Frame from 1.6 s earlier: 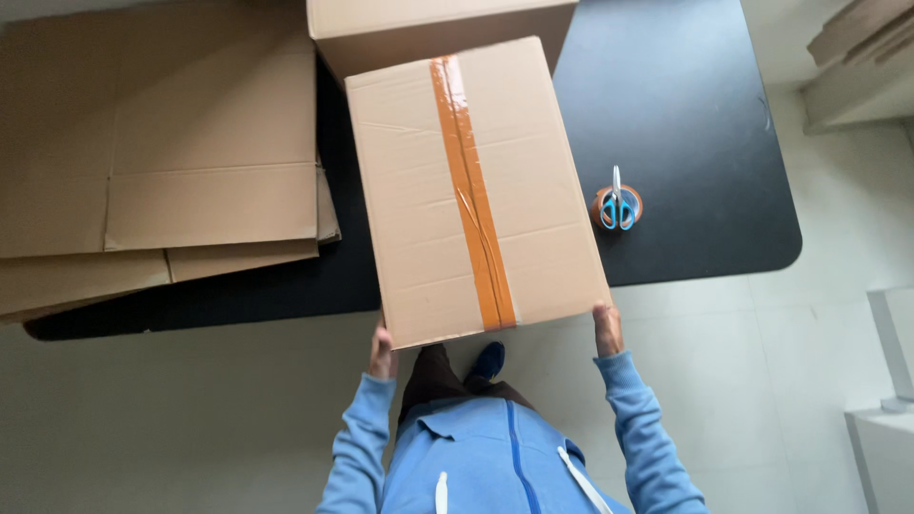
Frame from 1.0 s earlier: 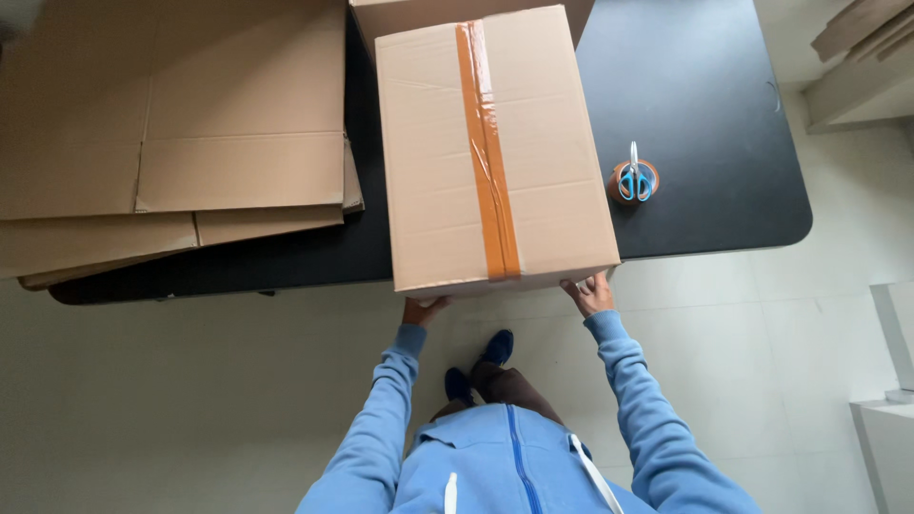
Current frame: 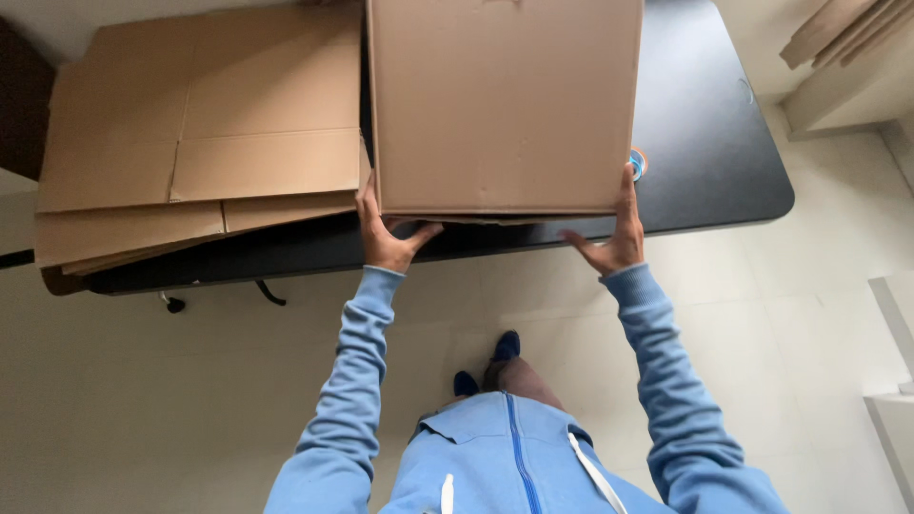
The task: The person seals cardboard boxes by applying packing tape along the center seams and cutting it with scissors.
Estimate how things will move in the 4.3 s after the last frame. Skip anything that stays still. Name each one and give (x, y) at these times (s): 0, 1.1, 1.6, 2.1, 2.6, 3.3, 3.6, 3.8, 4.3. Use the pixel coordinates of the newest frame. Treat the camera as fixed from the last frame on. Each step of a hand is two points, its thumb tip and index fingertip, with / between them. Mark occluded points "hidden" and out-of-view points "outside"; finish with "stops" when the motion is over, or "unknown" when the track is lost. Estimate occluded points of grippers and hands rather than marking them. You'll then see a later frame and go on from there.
brown cardboard box: (503, 107) (493, 69) (506, 131) (496, 145) (485, 104) (477, 93) (480, 89) (478, 87) (475, 93)
orange packing tape roll: (638, 164) (638, 164) (638, 164) (638, 164) (638, 164) (638, 164) (638, 164) (638, 164) (619, 173)
left hand: (442, 227)/(372, 168) (449, 167)/(407, 146) (432, 173)/(403, 161) (431, 145)/(406, 134) (422, 106)/(399, 97) (468, 108)/(471, 79) (489, 109)/(491, 79) (488, 110)/(489, 77) (511, 108)/(518, 76)
right hand: (558, 234)/(634, 164) (541, 149)/(577, 120) (583, 127)/(611, 103) (557, 144)/(584, 112) (542, 101)/(571, 71) (493, 112)/(492, 79) (489, 108)/(489, 77) (533, 103)/(530, 94) (617, 179)/(625, 178)

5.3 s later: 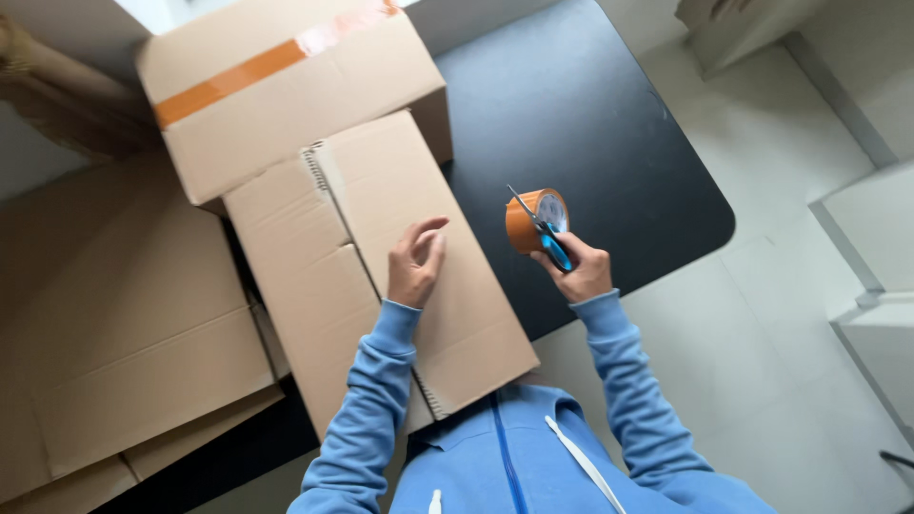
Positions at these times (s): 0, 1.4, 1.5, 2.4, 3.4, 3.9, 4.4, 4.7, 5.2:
orange packing tape roll: (537, 220) (379, 253) (379, 253) (436, 239) (438, 239) (405, 238) (380, 243) (373, 234) (358, 218)
blue-handled scissors: (543, 230) (396, 270) (398, 269) (533, 249) (524, 257) stops
left hand: (443, 236)/(446, 216) (343, 243)/(347, 245) (341, 240)/(345, 243) (395, 217)/(398, 218) (394, 213)/(397, 215) (369, 213)/(374, 211) (358, 210)/(354, 209) (348, 206)/(349, 207) (344, 185)/(338, 188)
right hand: (535, 254)/(546, 241) (391, 285)/(403, 272) (398, 280)/(406, 271) (522, 260)/(542, 265) (484, 249)/(487, 225) (411, 260)/(414, 260) (381, 265)/(391, 265) (368, 251)/(373, 230) (344, 239)/(352, 224)

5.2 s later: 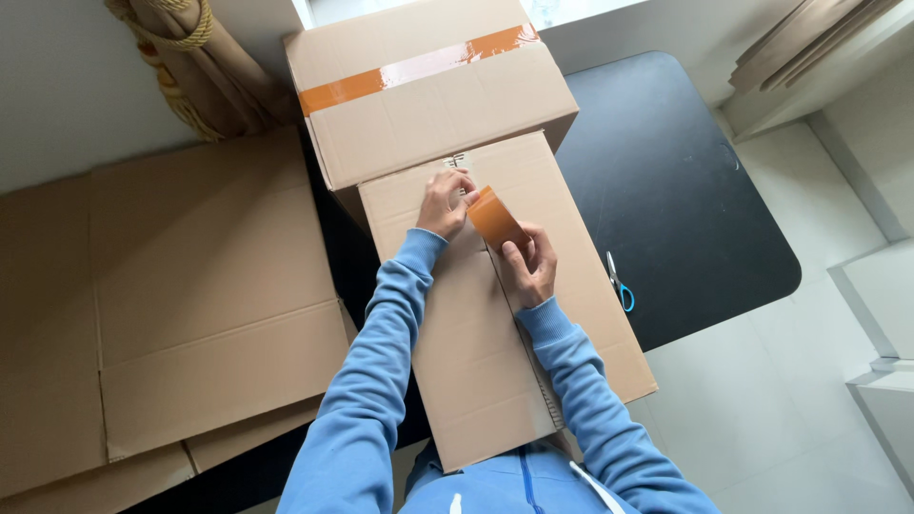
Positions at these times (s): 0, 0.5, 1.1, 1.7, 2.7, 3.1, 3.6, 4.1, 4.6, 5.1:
orange packing tape roll: (498, 223) (503, 237) (508, 263) (495, 235) (488, 248) stops
left hand: (481, 191)/(473, 193) (484, 204)/(473, 207) (469, 180)/(460, 180) (467, 162)/(464, 164) (460, 157)/(457, 159) (459, 161)/(455, 163) (459, 162)/(455, 157) (470, 171)/(471, 169) (451, 172)/(465, 168) (471, 172)/(465, 170)
right hand: (502, 239)/(508, 226) (513, 254)/(517, 235) (508, 267)/(512, 264) (498, 249)/(501, 244) (485, 244)/(493, 226) (488, 241)/(493, 225) (492, 249)/(492, 230) (488, 251)/(491, 229) (487, 247)/(489, 232) (496, 242)/(494, 243)

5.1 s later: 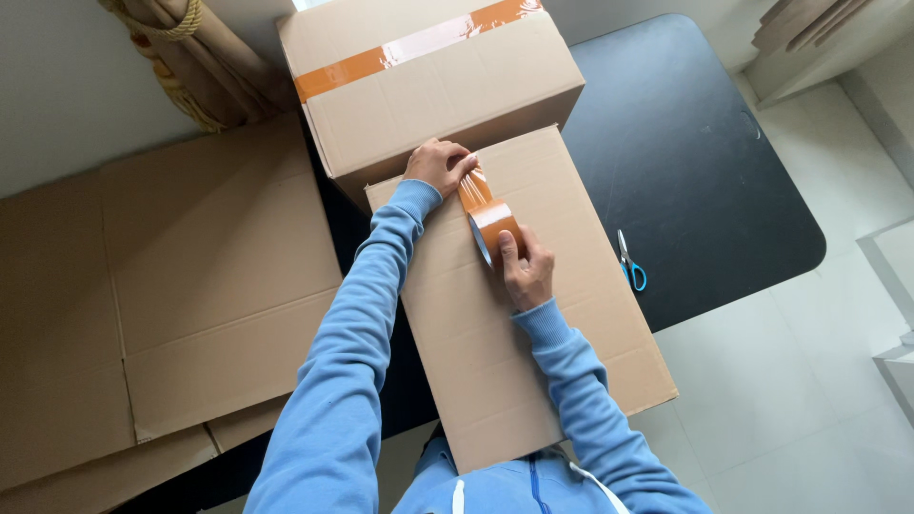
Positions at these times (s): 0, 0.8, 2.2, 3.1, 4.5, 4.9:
orange packing tape roll: (497, 234) (515, 286) (554, 346) (569, 394) (588, 394) (594, 430)
left hand: (477, 158)/(471, 156) (487, 193)/(481, 155) (514, 278)/(532, 237) (512, 269)/(532, 227) (539, 308)/(563, 272) (545, 321)/(571, 287)
right hand: (503, 233)/(502, 233) (514, 303)/(515, 291) (555, 365)/(558, 355) (561, 385)/(567, 380) (591, 400)/(587, 384) (579, 416)/(597, 433)

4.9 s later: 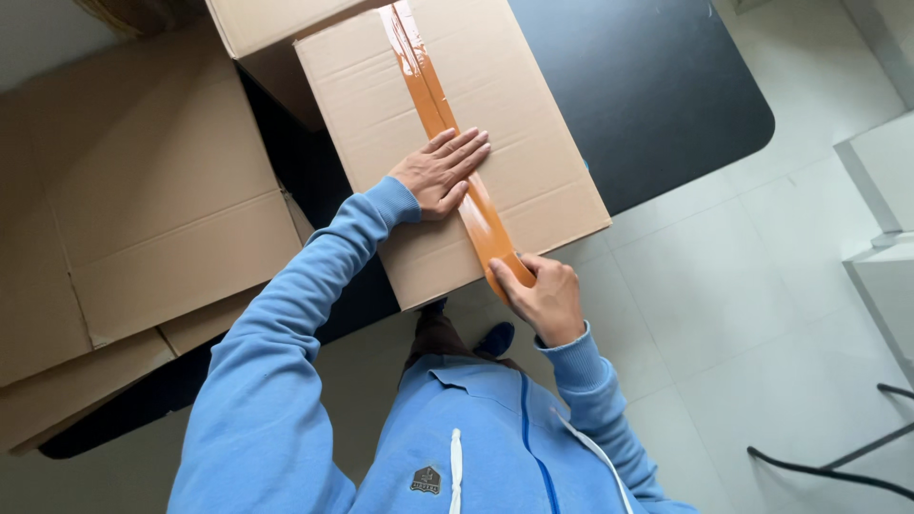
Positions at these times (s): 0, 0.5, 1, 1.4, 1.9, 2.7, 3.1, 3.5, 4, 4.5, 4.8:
orange packing tape roll: (510, 278) (517, 288) (517, 303) (520, 305) (521, 309) (514, 311) (515, 310) (517, 306) (513, 312) (501, 316) (511, 313)
blue-handled scissors: (580, 156) (580, 156) (580, 156) (580, 156) (580, 156) (580, 156) (580, 156) (580, 156) (562, 161) (566, 176) (623, 227)
left hand: (466, 186)/(490, 148) (487, 219)/(517, 183) (496, 232)/(516, 183) (505, 243)/(521, 181) (523, 264)/(517, 177) (514, 257)/(496, 200) (514, 334)/(507, 321) (527, 309)/(526, 309) (519, 314)/(518, 311) (501, 322)/(503, 315) (506, 321)/(508, 309)
right hand: (493, 264)/(515, 284) (516, 282)/(511, 291) (515, 294)/(518, 311) (515, 290)/(520, 305) (513, 292)/(522, 314) (513, 301)/(510, 301) (516, 308)/(512, 299) (580, 267)/(577, 279) (567, 180)/(569, 180) (563, 195)/(577, 182) (623, 239)/(617, 232)

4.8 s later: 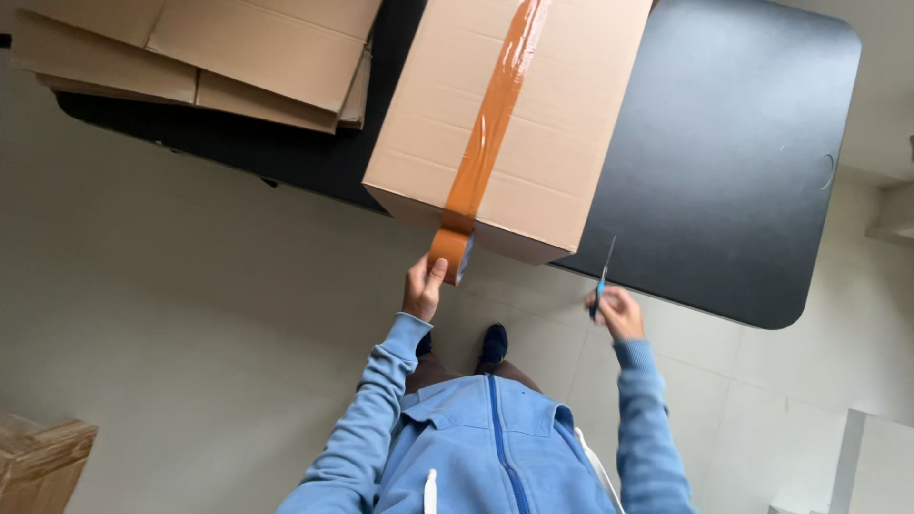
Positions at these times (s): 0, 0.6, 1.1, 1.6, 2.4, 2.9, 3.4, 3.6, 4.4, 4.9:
orange packing tape roll: (450, 256) (432, 267) (424, 272) (423, 273) (388, 261) (447, 189) (582, 135) (648, 133) (640, 217) (633, 218)
blue-handled scissors: (601, 283) (516, 274) (491, 260) (482, 253) (469, 212) (524, 182) (621, 141) (676, 130) (640, 200) (642, 204)
left hand: (440, 257)/(451, 253) (433, 263)/(441, 274) (428, 266)/(439, 278) (426, 267)/(436, 280) (388, 270)/(400, 278) (461, 209)/(441, 217) (578, 149)/(562, 160) (609, 131)/(590, 131) (517, 103)/(534, 87) (508, 104)/(526, 84)
right hand: (593, 293)/(595, 286) (539, 287)/(534, 278) (512, 270)/(514, 261) (504, 264)/(504, 258) (483, 237)/(493, 221) (521, 204)/(536, 200) (580, 159)/(597, 160) (638, 146)/(656, 150) (623, 215)/(633, 223) (623, 223)/(634, 227)

